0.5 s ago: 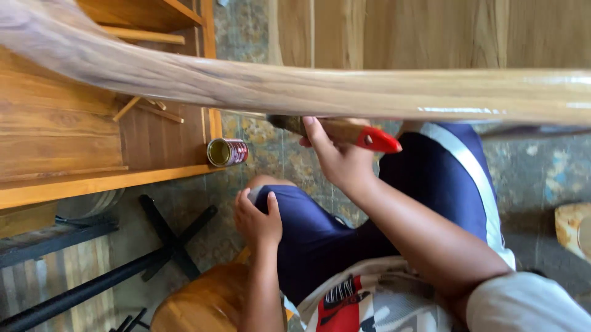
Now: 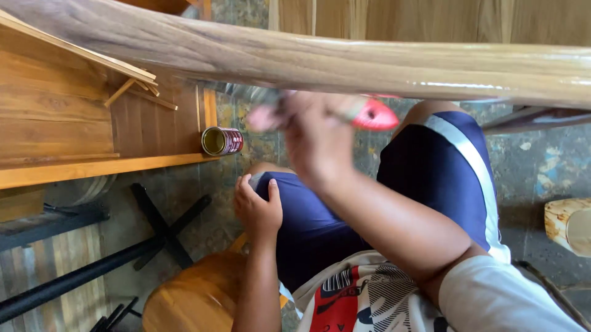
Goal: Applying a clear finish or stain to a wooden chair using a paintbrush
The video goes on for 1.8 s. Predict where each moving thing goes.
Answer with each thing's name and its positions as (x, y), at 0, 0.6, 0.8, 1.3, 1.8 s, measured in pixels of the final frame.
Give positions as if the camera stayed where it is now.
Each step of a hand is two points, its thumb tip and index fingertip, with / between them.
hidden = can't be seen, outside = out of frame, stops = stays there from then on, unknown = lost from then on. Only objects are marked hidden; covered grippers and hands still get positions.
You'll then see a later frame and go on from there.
paintbrush with red-tipped wooden handle: (309, 104) (308, 121) (327, 123) (387, 56) hidden
left hand: (272, 183)/(247, 176) (272, 178)/(249, 171) (272, 177)/(249, 169) (280, 168)/(259, 159) (254, 269)/(255, 253)
right hand: (294, 88)/(285, 100) (290, 117)/(288, 96) (309, 114)/(308, 100) (322, 142)/(318, 143) unknown

